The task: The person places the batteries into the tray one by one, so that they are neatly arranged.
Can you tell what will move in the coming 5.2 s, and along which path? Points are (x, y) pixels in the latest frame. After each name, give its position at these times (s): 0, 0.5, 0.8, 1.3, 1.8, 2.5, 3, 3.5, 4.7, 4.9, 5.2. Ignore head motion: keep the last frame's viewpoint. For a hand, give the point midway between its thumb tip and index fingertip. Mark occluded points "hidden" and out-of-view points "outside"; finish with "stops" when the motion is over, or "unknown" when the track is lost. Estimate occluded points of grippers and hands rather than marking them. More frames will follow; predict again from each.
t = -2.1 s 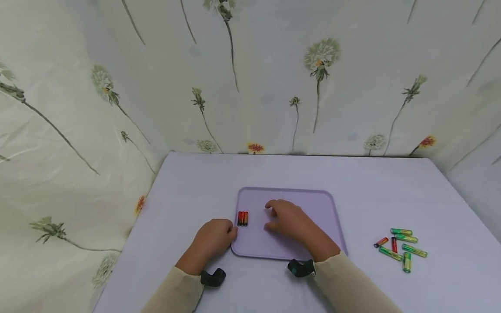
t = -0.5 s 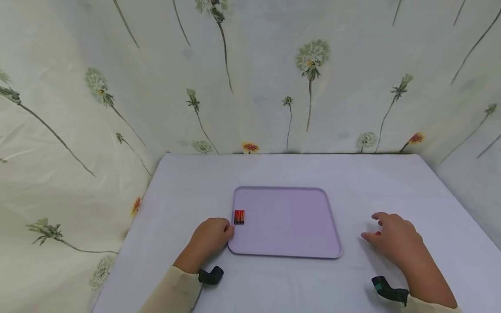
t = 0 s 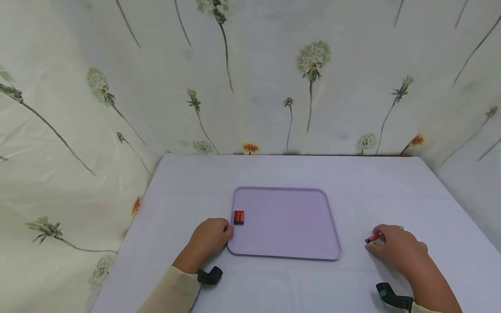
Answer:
red and black battery: (373, 237) (370, 236) (370, 236) (369, 235) (361, 225) (349, 213) (315, 206) (285, 210) (253, 217) (250, 217) (248, 218)
right hand: (374, 240) (375, 240) (374, 240) (372, 235) (374, 233) (351, 213) (320, 205) (292, 209) (259, 219) (257, 218) (255, 217)

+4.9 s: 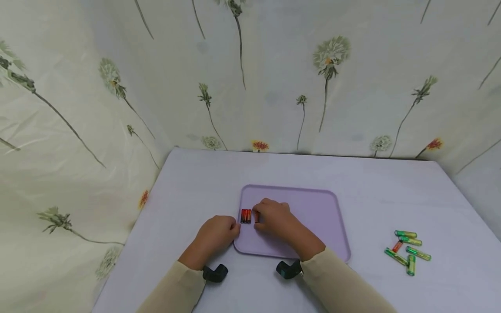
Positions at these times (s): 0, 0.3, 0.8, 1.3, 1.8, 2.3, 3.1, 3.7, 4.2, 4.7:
right hand: (264, 217) (262, 217) (259, 216) (258, 215) (258, 215) (260, 215) (273, 216) (293, 210) (317, 210) (353, 213)

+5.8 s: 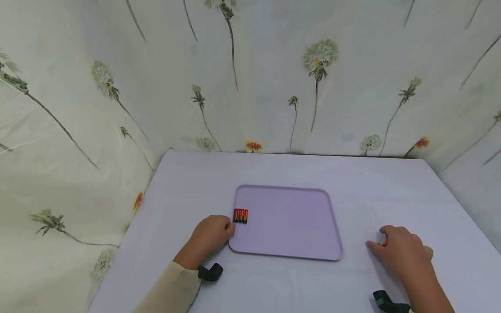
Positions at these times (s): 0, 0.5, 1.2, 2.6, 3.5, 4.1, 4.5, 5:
red and black battery: (385, 243) (387, 245) hidden (390, 246) (383, 236) (329, 203) (305, 196) (287, 199)
right hand: (379, 235) (383, 237) (382, 249) (391, 245) (383, 235) (333, 204) (311, 196) (293, 199)

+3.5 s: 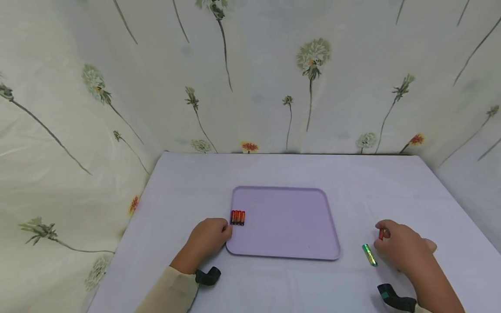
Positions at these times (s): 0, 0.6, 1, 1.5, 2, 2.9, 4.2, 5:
red and black battery: (381, 234) (327, 203) (303, 196) (284, 200) (266, 209) (252, 220) (246, 218) (246, 218)
right hand: (381, 232) (330, 203) (308, 196) (290, 200) (273, 207) (259, 217) (255, 215) (254, 214)

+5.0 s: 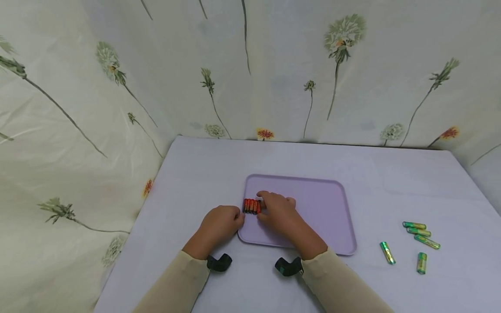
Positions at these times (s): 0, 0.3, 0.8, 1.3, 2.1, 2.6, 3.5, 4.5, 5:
green and yellow battery: (387, 252) (387, 252) (387, 252) (387, 252) (387, 252) (387, 252) (392, 256) (378, 234) (357, 214)
right hand: (267, 204) (267, 204) (271, 203) (299, 196) (359, 214) (376, 232) (385, 251) (375, 229) (355, 212)

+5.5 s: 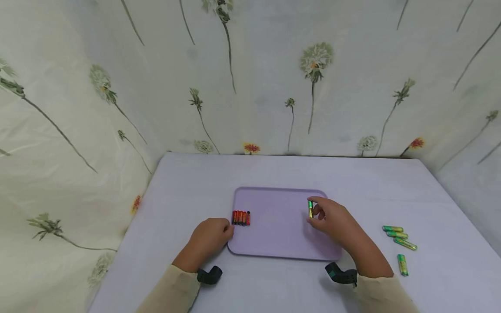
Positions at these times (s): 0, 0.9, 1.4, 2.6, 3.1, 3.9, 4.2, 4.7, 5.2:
green and yellow battery: (311, 209) (277, 214) (271, 214) (254, 215) stops
right hand: (315, 209) (285, 213) (277, 213) (260, 216) (258, 218) (260, 221) (262, 219) (276, 209) (305, 197)

